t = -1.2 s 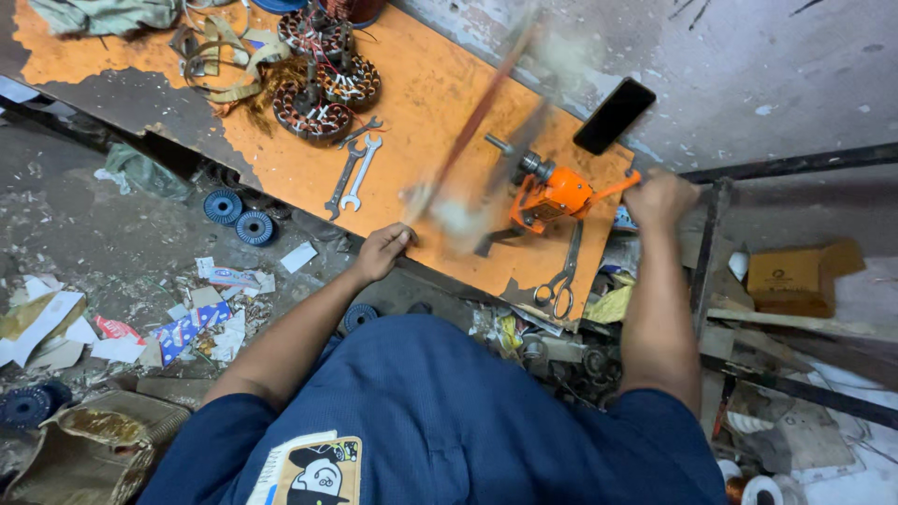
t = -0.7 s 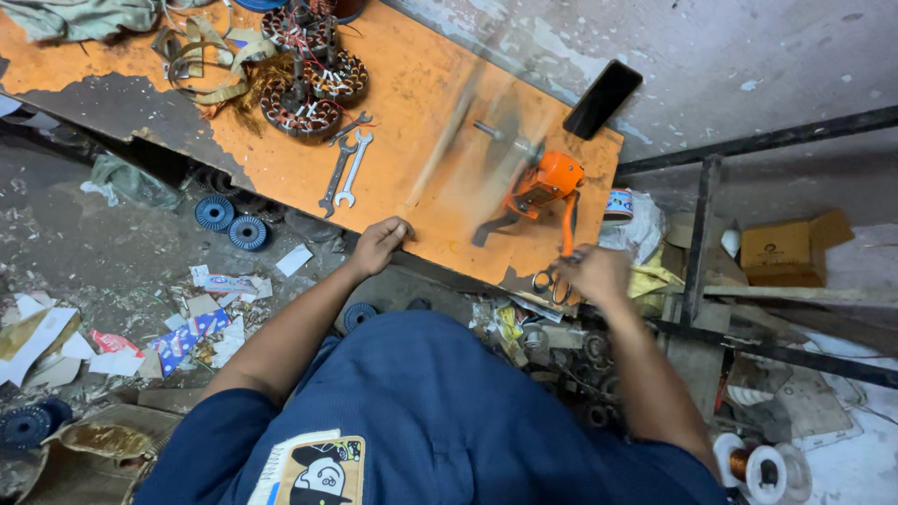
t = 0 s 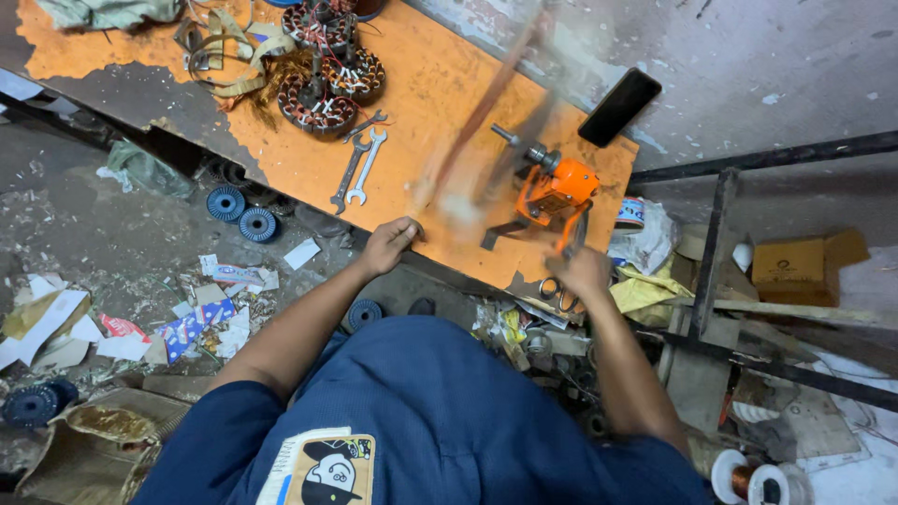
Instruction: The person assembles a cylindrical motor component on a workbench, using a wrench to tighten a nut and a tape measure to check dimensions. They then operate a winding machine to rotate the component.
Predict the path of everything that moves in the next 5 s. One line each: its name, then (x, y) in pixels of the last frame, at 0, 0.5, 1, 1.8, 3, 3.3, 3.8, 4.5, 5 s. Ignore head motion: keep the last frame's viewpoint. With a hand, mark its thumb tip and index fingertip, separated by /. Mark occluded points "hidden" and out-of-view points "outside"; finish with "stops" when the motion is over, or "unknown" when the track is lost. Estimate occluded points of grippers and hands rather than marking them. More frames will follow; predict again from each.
orange hand-crank winding machine: (561, 187) (566, 186) (566, 186) (571, 162) (556, 172) (559, 183) stops
right hand: (537, 249)/(559, 247) (593, 163)/(612, 166) (608, 242)/(624, 234) (615, 182)/(637, 171) (535, 200)/(556, 212) (594, 237)/(612, 235) (543, 216)/(557, 213) (554, 187)/(573, 186) (629, 185)/(646, 187)

